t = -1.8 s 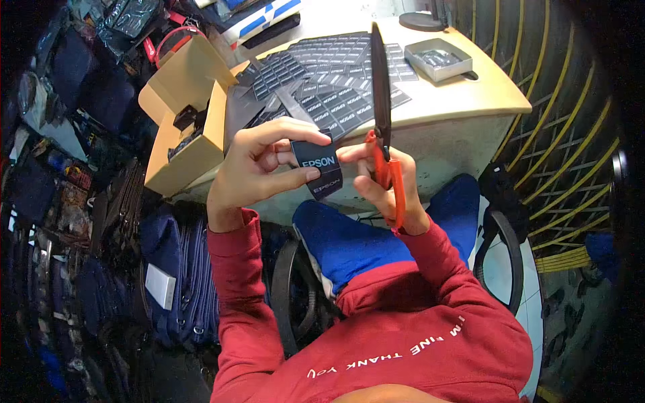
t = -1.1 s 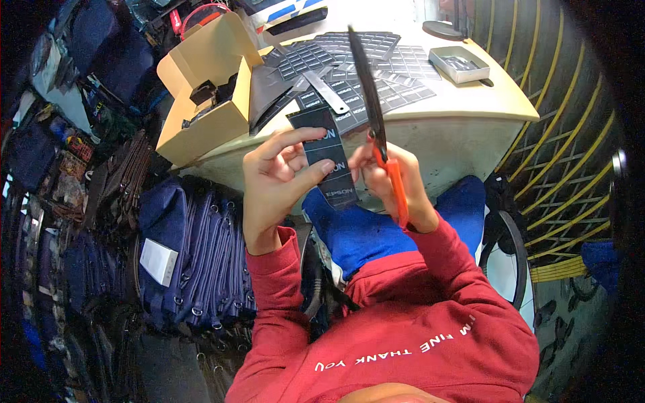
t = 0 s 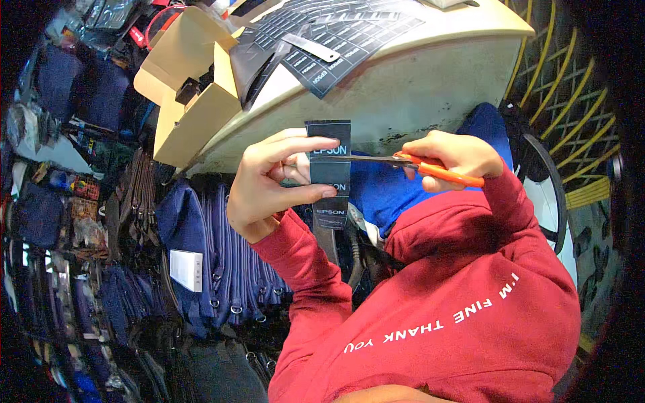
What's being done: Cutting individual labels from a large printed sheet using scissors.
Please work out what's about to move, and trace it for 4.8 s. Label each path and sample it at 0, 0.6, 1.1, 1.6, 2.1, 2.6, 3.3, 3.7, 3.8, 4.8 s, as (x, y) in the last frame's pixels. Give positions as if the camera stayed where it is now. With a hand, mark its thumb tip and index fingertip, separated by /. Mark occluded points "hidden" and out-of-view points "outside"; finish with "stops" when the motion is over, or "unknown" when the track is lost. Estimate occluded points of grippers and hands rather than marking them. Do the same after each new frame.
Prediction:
orange-handled scissors: (395, 160) (401, 166) (400, 168) (400, 168) (399, 169) (402, 161) (391, 81) outside outside (398, 35)
black EPSON label strip: (330, 176) (337, 173) (337, 175) (337, 174) (335, 176) (331, 195) (368, 180) (370, 176) (369, 178) (368, 105)
black EPSON label: hidden hidden hidden hidden hidden (331, 138) (373, 135) outside hidden hidden
left hand: (328, 193)/(332, 141) (334, 191)/(341, 142) (333, 193)/(342, 144) (332, 194)/(343, 144) (332, 194)/(342, 147) (326, 190)/(332, 142) (363, 184)/(378, 137) (366, 180)/(377, 131) (366, 180)/(377, 132) (374, 119)/(352, 75)
right hand: (416, 189)/(421, 173) (413, 187)/(425, 181) (415, 189)/(427, 185) (412, 189)/(430, 185) (414, 190)/(429, 185) (413, 181)/(437, 175) (384, 125)/(386, 118) outside outside (375, 70)/(382, 73)

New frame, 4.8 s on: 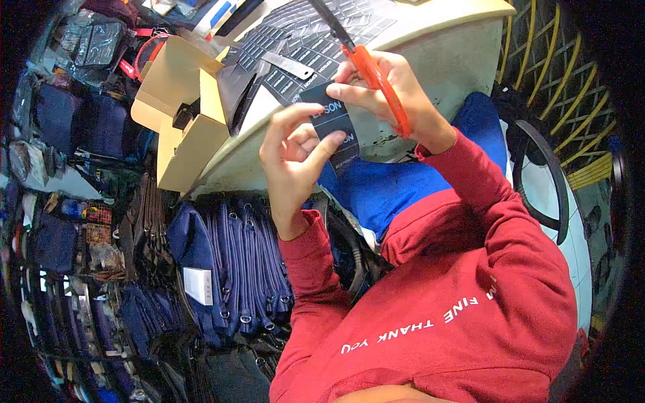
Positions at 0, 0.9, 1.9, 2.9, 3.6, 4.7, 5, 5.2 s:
orange-handled scissors: (352, 48) (401, 160) (397, 164) (399, 167) (412, 156) outside outside (379, 13)
black EPSON label strip: (332, 126) (318, 172) (332, 179) (331, 180) (328, 197) (357, 189) (355, 179) (354, 163)
left hand: (342, 137)/(313, 99) (321, 184)/(311, 137) (335, 192)/(332, 143) (335, 193)/(331, 142) (333, 192)/(327, 139) (359, 181)/(355, 122) (358, 170)/(348, 123) (356, 156)/(336, 116)
right hand: (332, 91)/(342, 91) (428, 193)/(424, 177) (418, 188)/(435, 178) (408, 184)/(433, 177) (422, 176)/(451, 169) outside outside (374, 38)/(376, 39)

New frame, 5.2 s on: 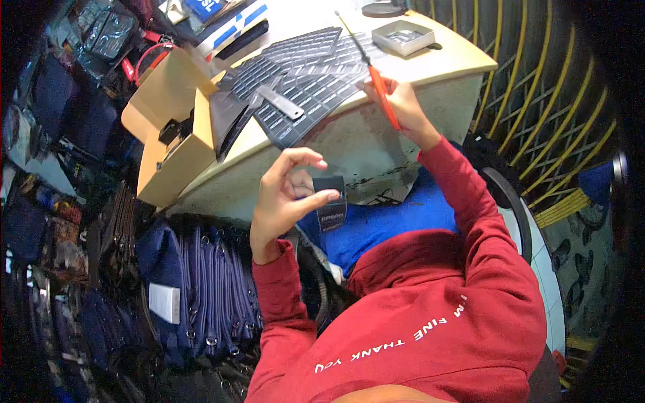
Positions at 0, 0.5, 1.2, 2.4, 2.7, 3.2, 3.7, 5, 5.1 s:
orange-handled scissors: (370, 66) (336, 118) (345, 166) (346, 207) (347, 207) (347, 208) (346, 208) (360, 120) (373, 84)
black EPSON label strip: (331, 203) (318, 189) (257, 194) (290, 214) (291, 214) (291, 215) (289, 216) (315, 227) (314, 226)
black EPSON label: hidden hidden hidden hidden hidden hidden hidden (340, 143) (353, 101)
left hand: (333, 196)/(319, 159) (324, 185)/(300, 148) (268, 203)/(248, 167) (293, 230)/(293, 189) (295, 228)/(295, 189) (293, 229)/(294, 190) (293, 230)/(295, 190) (324, 223)/(324, 182) (323, 223)/(322, 188)
right hand: (362, 90)/(363, 90) (323, 163)/(321, 148) (352, 205)/(346, 188) (367, 230)/(367, 225) (361, 228)/(378, 222) (355, 223)/(374, 224) (353, 224)/(373, 222) (351, 147)/(356, 148) (361, 105)/(361, 104)

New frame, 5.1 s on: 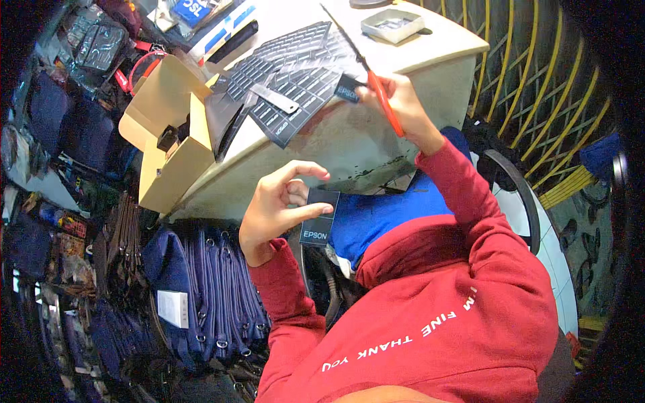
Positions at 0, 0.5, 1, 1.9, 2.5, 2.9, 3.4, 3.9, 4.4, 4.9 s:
orange-handled scissors: (368, 71) (422, 20) (310, 130) (326, 139) (344, 171) (347, 175) stops
black EPSON label strip: (319, 217) (320, 214) (311, 183) (257, 164) (258, 181) (282, 182) (284, 180) (284, 180) (285, 182) (286, 197)
left hand: (327, 213)/(323, 177) (328, 203)/(315, 183) (311, 179)/(302, 152) (273, 186)/(252, 154) (270, 205)/(252, 169) (289, 208)/(278, 168) (290, 206)/(282, 167) (292, 207)/(282, 165) stops
right hand: (358, 93)/(358, 91) (415, 27)/(418, 25) (310, 162)/(313, 163) (329, 160)/(337, 167) (356, 190)/(364, 185) (362, 194)/(373, 189) (358, 191)/(380, 187) (360, 196)/(374, 189) (356, 190)/(380, 187) (357, 193)/(384, 183)

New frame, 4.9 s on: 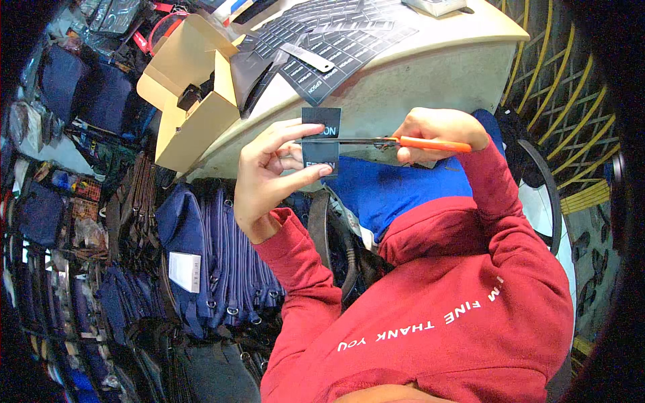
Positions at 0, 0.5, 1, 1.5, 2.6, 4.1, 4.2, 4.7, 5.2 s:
orange-handled scissors: (387, 142) (396, 118) (371, 92) (395, 28) (359, 24) (401, 80) (400, 78) (382, 108) (392, 113)
black EPSON label strip: (321, 156) (304, 146) (342, 132) (379, 48) hidden hidden hidden hidden hidden
black EPSON label: (321, 123) (297, 111) (338, 121) (378, 43) hidden hidden hidden hidden hidden
black EPSON label strip: hidden hidden hidden hidden hidden (382, 95) (384, 99) (374, 121) (354, 120)
left hand: (325, 173)/(319, 127) (316, 156)/(303, 117) (346, 136)/(339, 106) (352, 139)/(325, 89) (356, 148)/(344, 98) (382, 118)/(392, 122) (388, 123)/(393, 128) (371, 109)/(366, 90) (352, 108)/(344, 86)
right hand: (395, 160)/(422, 155) (409, 140)/(429, 134) (359, 132)/(360, 117) (395, 43)/(391, 42) (377, 32)/(373, 25) (387, 100)/(389, 102) (386, 101)/(390, 100) (380, 138)/(386, 134) (388, 140)/(392, 140)

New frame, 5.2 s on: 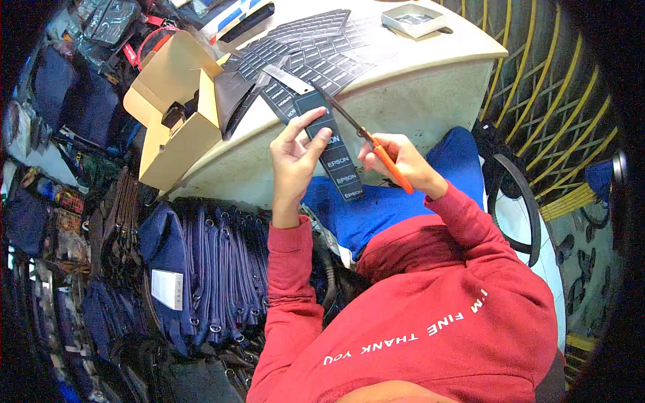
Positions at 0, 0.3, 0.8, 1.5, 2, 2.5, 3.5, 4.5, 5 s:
orange-handled scissors: (367, 136) (379, 141) (393, 167) (391, 166) (383, 166) (381, 167) (381, 168) (391, 163) (380, 151)
black EPSON label strip: (330, 144) (298, 143) (296, 175) (317, 187) (320, 187) (323, 190) (319, 188) (315, 199) (316, 193)
left hand: (329, 133)/(321, 110) (307, 141)/(296, 115) (304, 176)/(287, 134) (326, 195)/(321, 147) (327, 197)/(325, 149) (327, 197)/(327, 152) (326, 197)/(324, 153) (321, 194)/(316, 146) (317, 178)/(301, 124)
right hand: (362, 163)/(367, 162) (378, 169)/(378, 159) (408, 199)/(414, 172) (403, 186)/(421, 174) (397, 185)/(416, 178) (396, 188)/(415, 178) (395, 188)/(416, 176) (404, 186)/(426, 169) (384, 172)/(403, 165)

